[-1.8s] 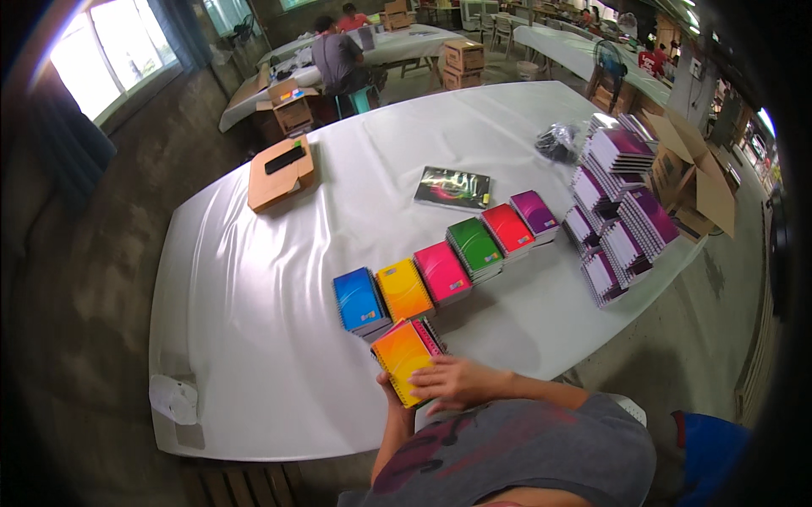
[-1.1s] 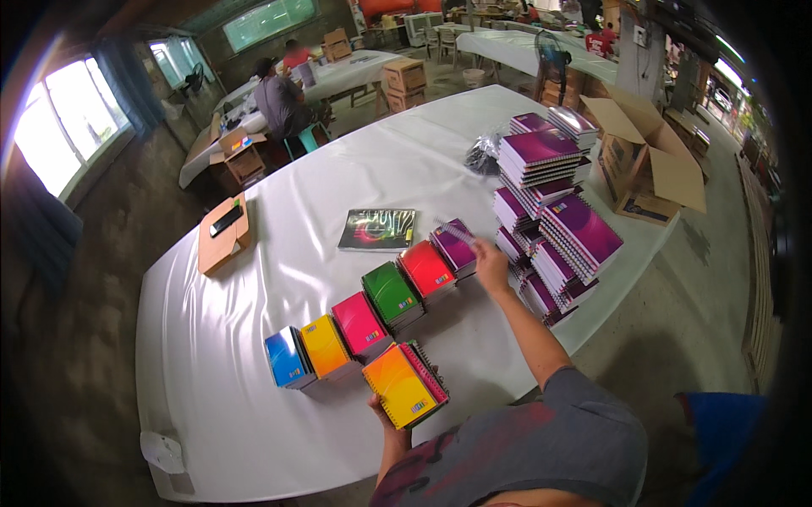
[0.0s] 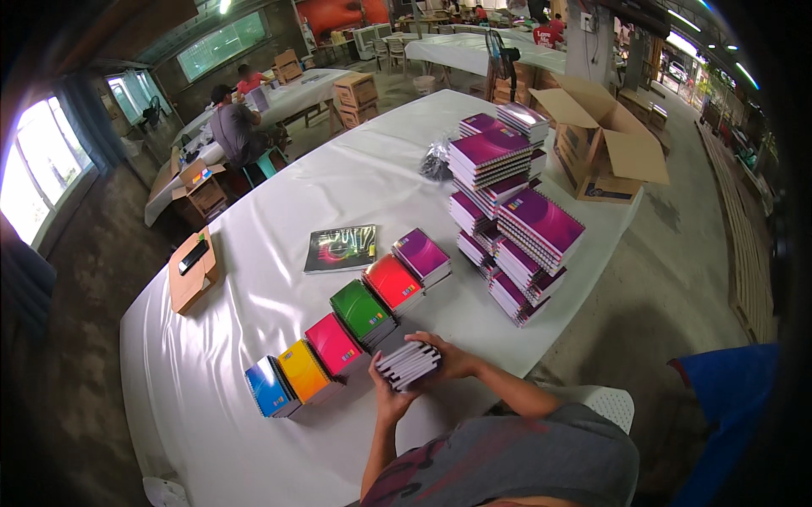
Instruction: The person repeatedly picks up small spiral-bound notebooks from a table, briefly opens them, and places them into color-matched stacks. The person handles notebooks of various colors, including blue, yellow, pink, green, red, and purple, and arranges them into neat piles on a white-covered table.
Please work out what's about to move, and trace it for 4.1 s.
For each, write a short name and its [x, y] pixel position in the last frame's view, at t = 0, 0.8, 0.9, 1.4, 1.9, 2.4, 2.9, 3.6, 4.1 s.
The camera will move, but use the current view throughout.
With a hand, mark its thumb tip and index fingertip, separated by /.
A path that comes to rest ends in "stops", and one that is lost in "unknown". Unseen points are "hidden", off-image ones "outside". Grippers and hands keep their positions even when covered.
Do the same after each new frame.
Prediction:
bundle of assorted spiral notebooks: [409, 365] [412, 369] [415, 366] [435, 353] [527, 231] [550, 199] [540, 201] stops
left hand: [422, 386]/[381, 354] [434, 387]/[392, 356] [436, 386]/[397, 354] [437, 390]/[394, 326] [486, 254]/[482, 238] [534, 199]/[523, 215] [527, 200]/[519, 220] [434, 273]/[443, 280] [232, 448]/[241, 447]
right hand: [423, 382]/[410, 335] [425, 390]/[417, 349] [424, 390]/[419, 349] [436, 388]/[438, 337] [581, 253]/[588, 199] [588, 194]/[589, 160] [577, 192]/[572, 168] [646, 199]/[662, 176] [295, 390]/[280, 384]

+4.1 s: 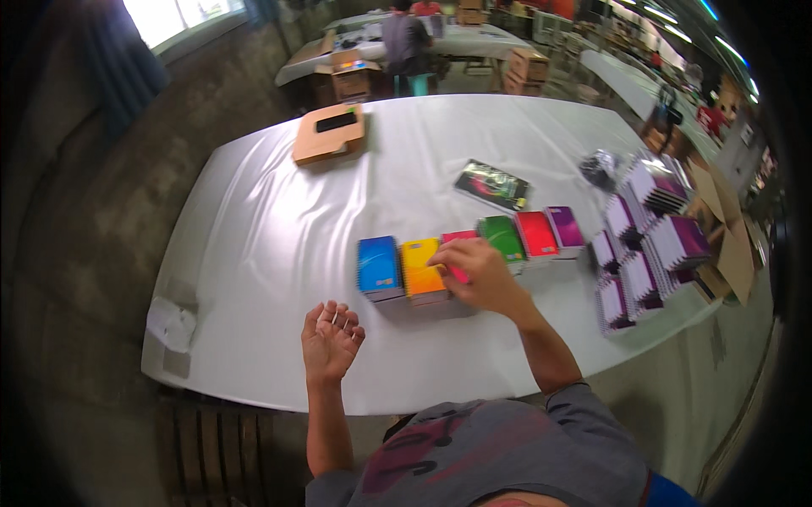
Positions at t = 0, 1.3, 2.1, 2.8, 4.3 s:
bundle of assorted spiral notebooks: hidden [347, 311] [379, 327] [405, 315] [488, 312]
left hand: [319, 305]/[330, 307] [331, 308]/[353, 296] [361, 344]/[386, 327] [405, 328]/[414, 314] [468, 326]/[498, 312]
right hand: [443, 274]/[434, 260] [429, 300]/[414, 261] [443, 277]/[434, 263] [472, 282]/[461, 268] [519, 285]/[518, 282]

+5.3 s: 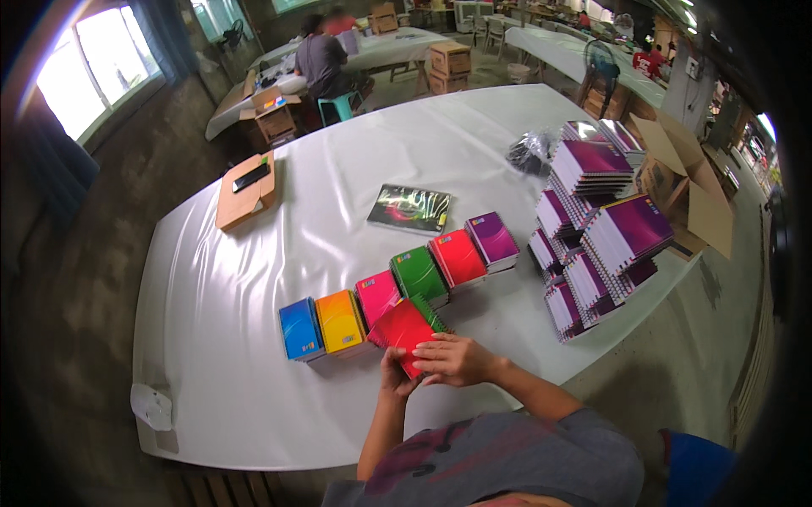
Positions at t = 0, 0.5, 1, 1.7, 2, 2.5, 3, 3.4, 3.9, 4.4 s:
bundle of assorted spiral notebooks: [406, 335] [409, 331] [407, 335] [377, 362] [369, 358] [375, 356] [393, 361] [399, 378] [402, 377] [386, 376]
purple spiral notebook: [492, 238] [496, 238] [414, 330] [382, 361] [374, 356] [378, 356] [398, 360] [402, 368] [406, 378] [390, 379]
left hand: [393, 348]/[416, 331] [398, 350]/[422, 319] [387, 355]/[407, 340] [365, 376]/[380, 356] [355, 369]/[371, 351] [360, 369]/[374, 355] [376, 371]/[392, 361] [347, 377]/[391, 353] [381, 386]/[399, 370] [362, 383]/[384, 371]
right hand: [432, 374]/[416, 365] [508, 262]/[502, 250] [424, 383]/[411, 370] [456, 294]/[439, 270] [448, 295]/[432, 275] [442, 303]/[426, 276] [473, 269]/[461, 258] [407, 351]/[401, 357] [470, 279]/[464, 267] [429, 297]/[420, 284]

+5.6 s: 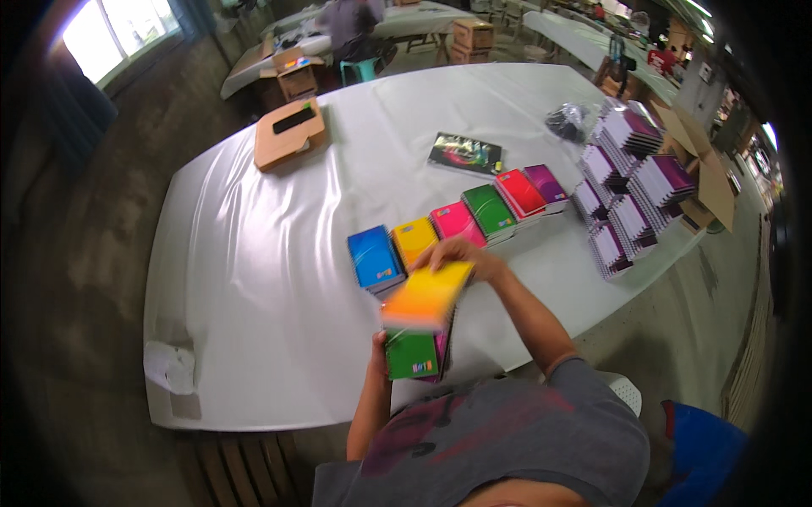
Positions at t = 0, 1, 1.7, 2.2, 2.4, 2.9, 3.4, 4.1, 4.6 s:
bundle of assorted spiral notebooks: [417, 345] [484, 325] [489, 299] [501, 302] [514, 303] [501, 300] [497, 297] [508, 289] [503, 293]
left hand: [381, 335]/[404, 320] [486, 340]/[469, 313] [495, 323]/[482, 292] [509, 342]/[505, 309] [508, 340]/[509, 305] [515, 321]/[476, 277] [514, 322]/[478, 279] [527, 314]/[484, 269] [517, 311]/[485, 278]
right hand: [441, 281]/[434, 276] [540, 208]/[535, 198] [531, 251]/[534, 238] [498, 339]/[500, 310] [521, 314]/[536, 259] [500, 320]/[506, 274] [496, 313]/[507, 279] [505, 311]/[515, 261] [503, 310]/[515, 274]

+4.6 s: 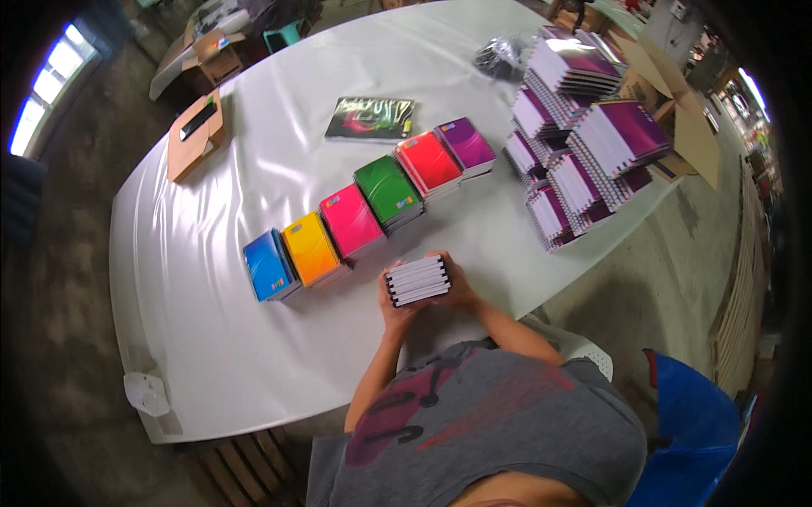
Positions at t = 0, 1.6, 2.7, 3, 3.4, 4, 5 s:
bundle of assorted spiral notebooks: [417, 281] [492, 355] [621, 264] [610, 225] [598, 218] [591, 236] [588, 242]
blue-handled pliers: hidden hidden [578, 172] [578, 172] [578, 172] [583, 176] [635, 175]
black hand tool: hidden hidden [578, 185] [578, 185] [578, 185] [578, 185] [619, 151]
left hand: [435, 300]/[395, 265] [471, 377]/[459, 366] [612, 283]/[611, 247] [608, 249]/[600, 217] [596, 241]/[587, 216] [595, 237]/[581, 238] [593, 242]/[579, 242]
right hand: [419, 300]/[429, 258] [462, 359]/[508, 333] [615, 282]/[631, 256] [608, 244]/[618, 216] [602, 238]/[606, 208] [595, 188]/[592, 167] [619, 169]/[620, 157]

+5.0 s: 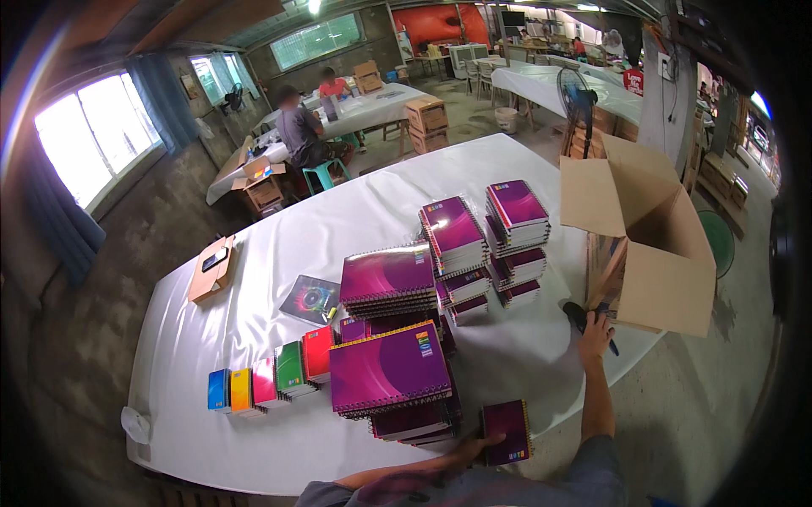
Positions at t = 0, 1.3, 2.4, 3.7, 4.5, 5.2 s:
bundle of assorted spiral notebooks: [505, 432] [532, 369] [517, 363] hidden hidden hidden
left hand: [502, 435]/[501, 429] [496, 465]/[507, 461] [340, 486]/[350, 476] [148, 506]/outside [166, 479]/[179, 464] [197, 424]/[207, 417]
right hand: [587, 333]/[591, 317] [539, 374]/[533, 367] [523, 351]/[521, 352] [587, 466]/[609, 456] [241, 418]/[229, 395] [241, 404]/[229, 390]

